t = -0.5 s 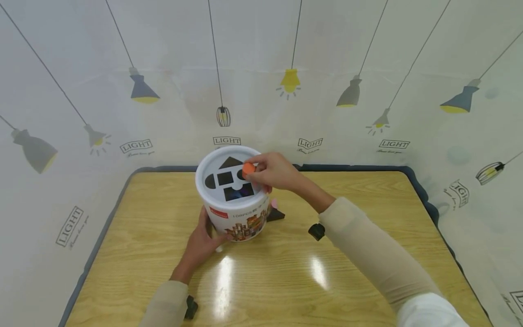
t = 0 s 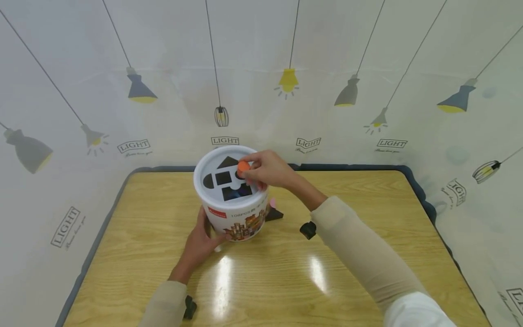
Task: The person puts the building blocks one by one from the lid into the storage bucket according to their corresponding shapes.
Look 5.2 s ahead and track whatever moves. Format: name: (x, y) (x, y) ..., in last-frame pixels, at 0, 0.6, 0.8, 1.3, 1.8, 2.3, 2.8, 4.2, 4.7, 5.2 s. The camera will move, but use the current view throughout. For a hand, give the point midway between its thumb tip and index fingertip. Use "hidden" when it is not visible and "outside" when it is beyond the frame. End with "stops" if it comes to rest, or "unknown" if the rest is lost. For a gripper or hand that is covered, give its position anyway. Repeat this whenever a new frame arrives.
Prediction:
dark brown triangular block: (274, 214) (274, 214) (274, 214) (274, 214) (274, 214) (274, 214) (274, 214) (273, 214) (275, 208) (275, 201)
right hand: (242, 168) (245, 167) (245, 167) (250, 163) (270, 163) (275, 179) (277, 193) (276, 213) (277, 208) (277, 202)

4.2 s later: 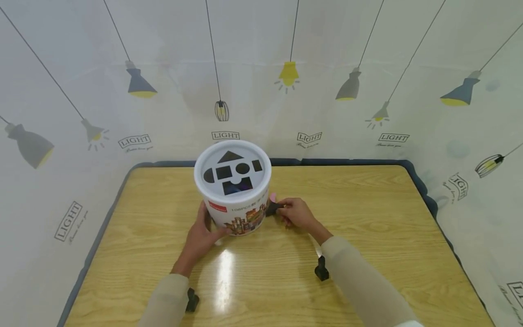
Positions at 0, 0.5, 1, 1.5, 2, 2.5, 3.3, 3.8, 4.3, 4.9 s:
dark brown triangular block: (274, 208) (275, 202) (276, 196) (274, 192) (274, 189) (277, 185) (274, 167) (263, 157) (257, 152) (248, 151)
right hand: (276, 207) (278, 202) (278, 197) (277, 193) (277, 189) (280, 185) (278, 170) (269, 160) (262, 156) (254, 153)

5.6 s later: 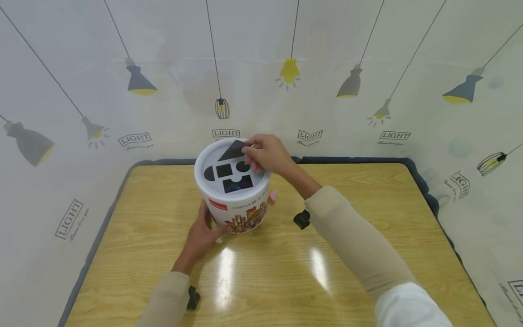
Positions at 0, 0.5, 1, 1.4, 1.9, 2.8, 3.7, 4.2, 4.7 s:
right hand: (244, 151) (238, 150) (236, 151) (236, 151) (249, 141) (273, 151) (272, 179) (270, 186) (272, 190)

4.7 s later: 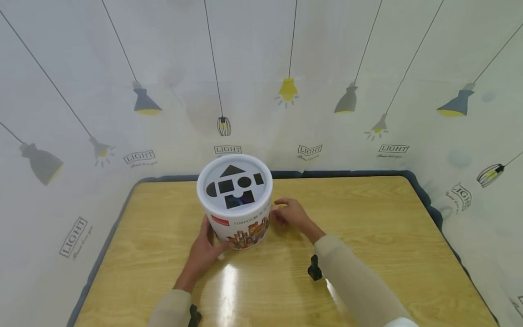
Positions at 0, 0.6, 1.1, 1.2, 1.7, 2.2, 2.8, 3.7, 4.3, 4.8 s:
small pink block: hidden (275, 209) (279, 195) (279, 190) (279, 179) (277, 172) (275, 168) (268, 164) (253, 168) (241, 172)
right hand: (274, 204) (273, 206) (276, 193) (276, 189) (276, 179) (274, 172) (272, 168) (265, 165) (250, 171) (240, 173)

